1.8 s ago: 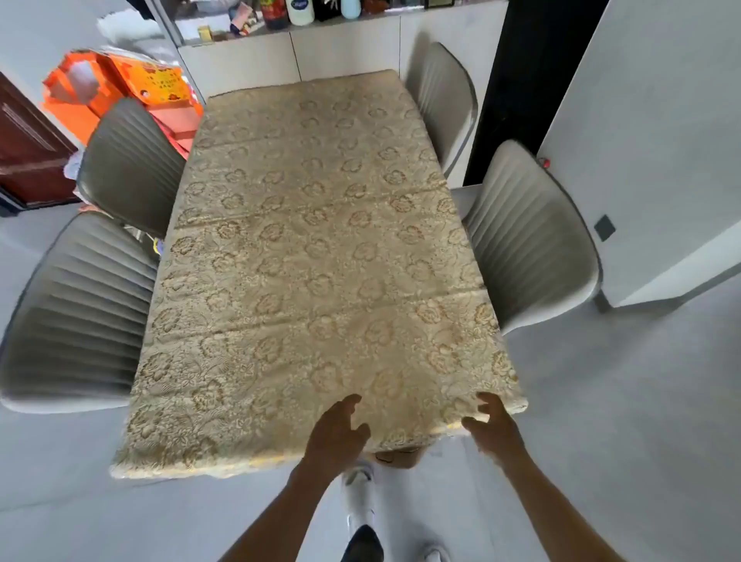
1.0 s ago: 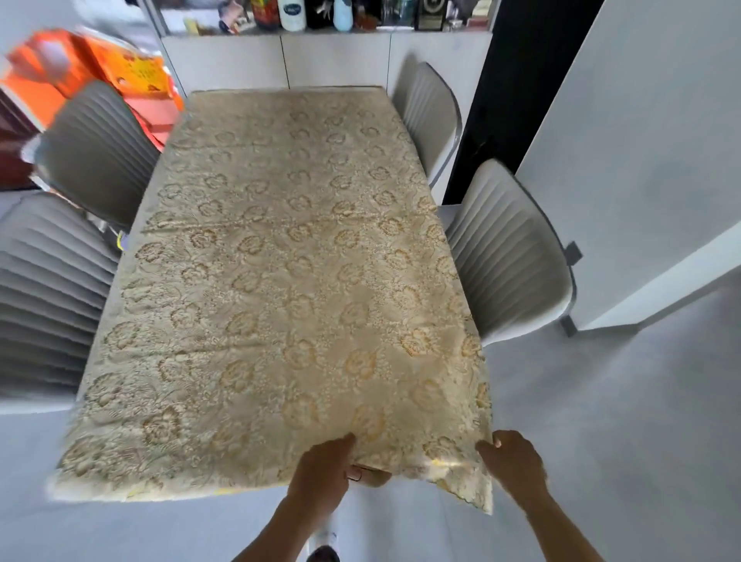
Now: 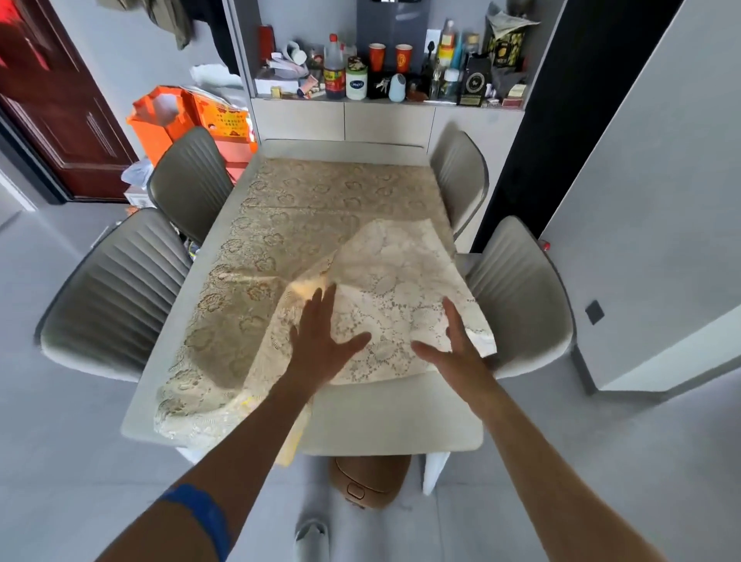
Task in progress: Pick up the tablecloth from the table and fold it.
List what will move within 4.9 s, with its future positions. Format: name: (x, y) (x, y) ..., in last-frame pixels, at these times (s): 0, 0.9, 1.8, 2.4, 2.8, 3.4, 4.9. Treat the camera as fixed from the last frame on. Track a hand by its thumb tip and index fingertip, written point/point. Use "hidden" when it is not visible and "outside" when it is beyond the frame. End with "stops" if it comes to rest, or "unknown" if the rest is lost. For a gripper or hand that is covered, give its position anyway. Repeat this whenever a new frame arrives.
gold and cream lace tablecloth: (324, 284) (327, 280) (348, 307) (349, 312) (353, 313) (356, 308) (340, 296)
left hand: (370, 333)/(333, 283) (332, 375)/(337, 365) (345, 351)/(337, 350) (335, 348)/(319, 329) (319, 436)/(283, 433) (318, 416)/(303, 420) (212, 409)/(186, 403)
right hand: (408, 343)/(439, 296) (408, 388)/(401, 376) (410, 371)/(409, 377) (393, 343)/(386, 326) (370, 352)/(354, 328) (397, 296)/(402, 293) (333, 418)/(340, 382)

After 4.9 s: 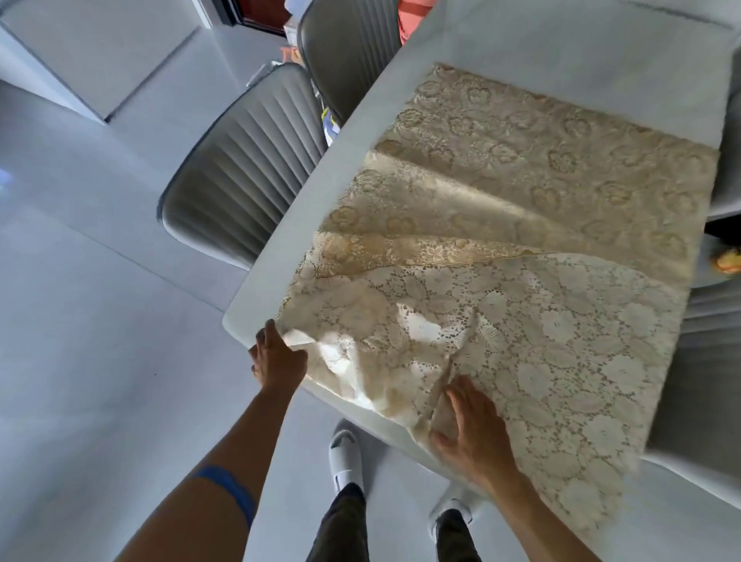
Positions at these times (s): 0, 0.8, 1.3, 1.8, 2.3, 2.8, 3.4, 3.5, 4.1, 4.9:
gold and cream lace tablecloth: (492, 278) (458, 285) (494, 271) (544, 239) (505, 238) (520, 254) (500, 320) (494, 325) (474, 333) (479, 320)
left hand: (302, 349)/(280, 329) (332, 316)/(324, 271) (503, 269)/(502, 242) (512, 189)/(522, 191) (559, 299)/(559, 259) (551, 349)/(555, 301) (394, 486)/(422, 431) (388, 480)/(412, 465) (363, 479)/(334, 431) (514, 498)/(536, 497)
right hand: (424, 429)/(446, 381) (436, 419)/(445, 378) (623, 311)/(623, 289) (668, 259)/(689, 267) (660, 280)/(661, 296) (697, 312)/(693, 319) (621, 423)/(621, 424) (628, 431)/(632, 431) (520, 493)/(537, 492) (630, 440)/(626, 445)

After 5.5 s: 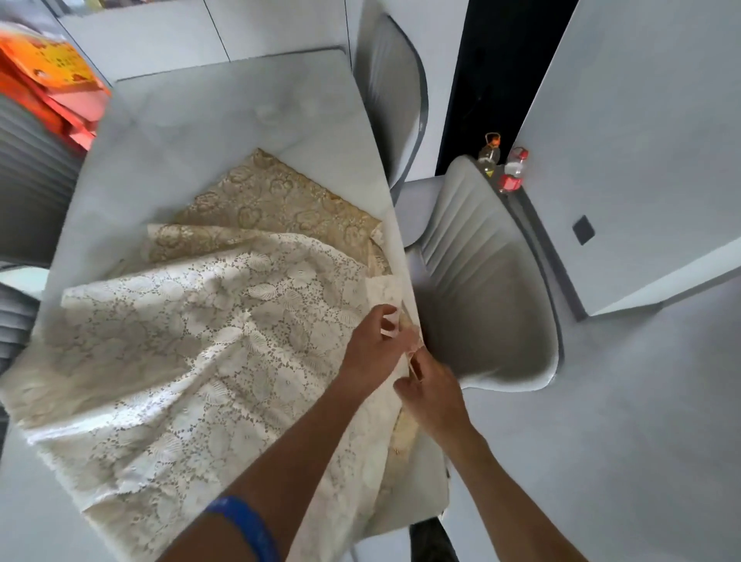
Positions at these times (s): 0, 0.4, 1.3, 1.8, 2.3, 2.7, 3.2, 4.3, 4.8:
gold and cream lace tablecloth: (226, 359) (253, 334) outside outside outside outside hidden hidden hidden
left hand: (416, 327)/(402, 313) (400, 299)/(396, 312) (26, 417)/(42, 436) (62, 439)/(78, 500) (289, 387)/(287, 351) (165, 411)/(135, 455) unknown
right hand: (404, 384)/(404, 373) (428, 286)/(411, 295) (93, 464)/(89, 373) (27, 550)/(84, 463) (290, 387)/(260, 373) (250, 516)/(274, 520) unknown

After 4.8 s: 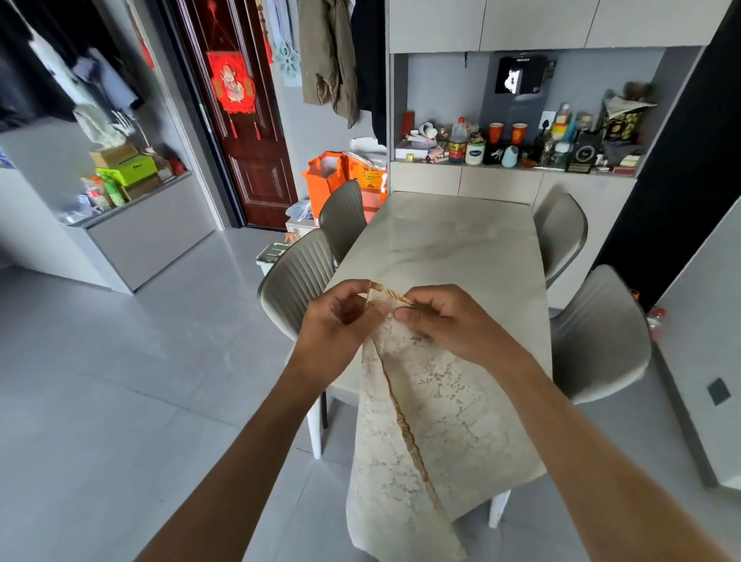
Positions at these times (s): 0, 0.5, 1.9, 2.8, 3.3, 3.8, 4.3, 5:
gold and cream lace tablecloth: (428, 423) (405, 440) (424, 457) (430, 452) (418, 453) (433, 465) (401, 443) (291, 406)
left hand: (386, 301)/(387, 303) (367, 338)/(367, 344) (391, 351)/(382, 340) (401, 355)/(398, 351) (395, 359)/(388, 345) (395, 372)/(396, 372) (322, 314)/(325, 321) (226, 260)/(228, 267)
right hand: (397, 312)/(418, 329) (376, 318)/(390, 317) (403, 343)/(402, 340) (402, 359)/(407, 364) (396, 361)/(408, 353) (399, 369)/(418, 360) (429, 417)/(431, 408) (382, 481)/(390, 484)

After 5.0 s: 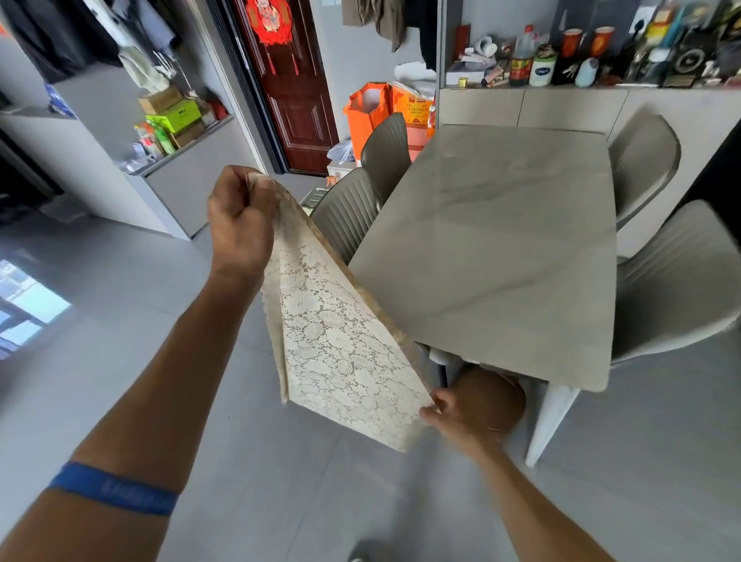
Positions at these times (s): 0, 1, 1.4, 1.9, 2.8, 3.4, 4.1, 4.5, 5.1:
gold and cream lace tablecloth: (336, 336) (340, 378) (347, 389) (369, 384) (378, 403) (395, 387) (406, 358) (365, 405) (379, 414)
left hand: (265, 184)/(267, 190) (226, 233)/(230, 227) (231, 249)/(234, 243) (239, 286)/(243, 285) (349, 275)/(349, 285) (357, 328)/(353, 337) (367, 373)/(354, 394) (363, 349)/(369, 349) (307, 419)/(319, 407)
right hand: (424, 412)/(432, 416) (448, 518)/(451, 503) (462, 498)/(461, 504) (489, 438)/(493, 437) (381, 367)/(398, 312) (360, 297)/(389, 309) (420, 219)/(442, 250) (395, 340)/(387, 314) (392, 340)/(376, 340)

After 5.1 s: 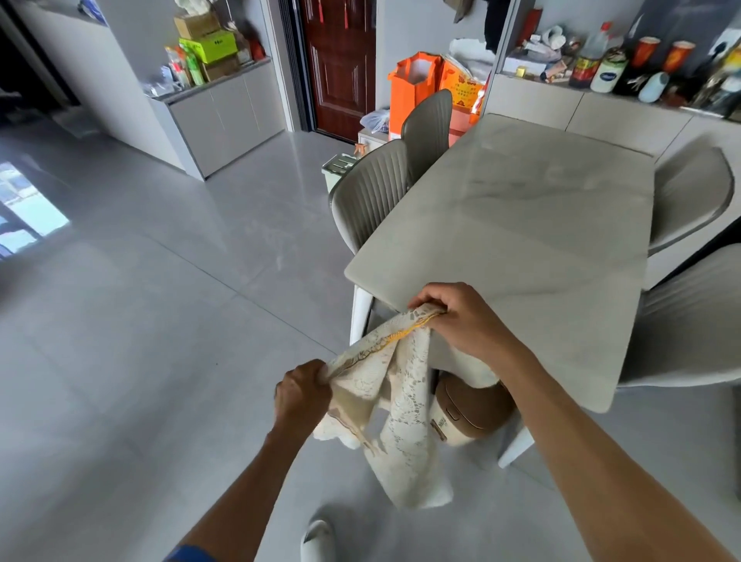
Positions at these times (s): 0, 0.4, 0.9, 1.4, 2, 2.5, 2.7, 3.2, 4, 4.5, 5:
gold and cream lace tablecloth: (396, 394) (387, 393) (389, 412) (409, 472) (397, 499) (395, 402) (381, 398) (421, 397) (437, 399) stops
left hand: (318, 383)/(331, 374) (328, 331)/(344, 325) (390, 382)/(424, 380) (370, 454)/(394, 452) (386, 486)/(384, 489) (341, 423)/(365, 426) (318, 425)/(344, 418) (407, 369)/(402, 321) (409, 330)/(407, 352) (410, 333)/(394, 334) (416, 342)/(409, 332)
right hand: (427, 322)/(412, 319) (433, 441)/(446, 440) (434, 369)/(419, 315) (428, 385)/(389, 352) (397, 418)/(398, 427) (424, 383)/(428, 392) (421, 362)/(425, 378) (418, 325)/(424, 345) (449, 313)/(458, 339) (444, 326)/(457, 352) (443, 331)/(451, 354)

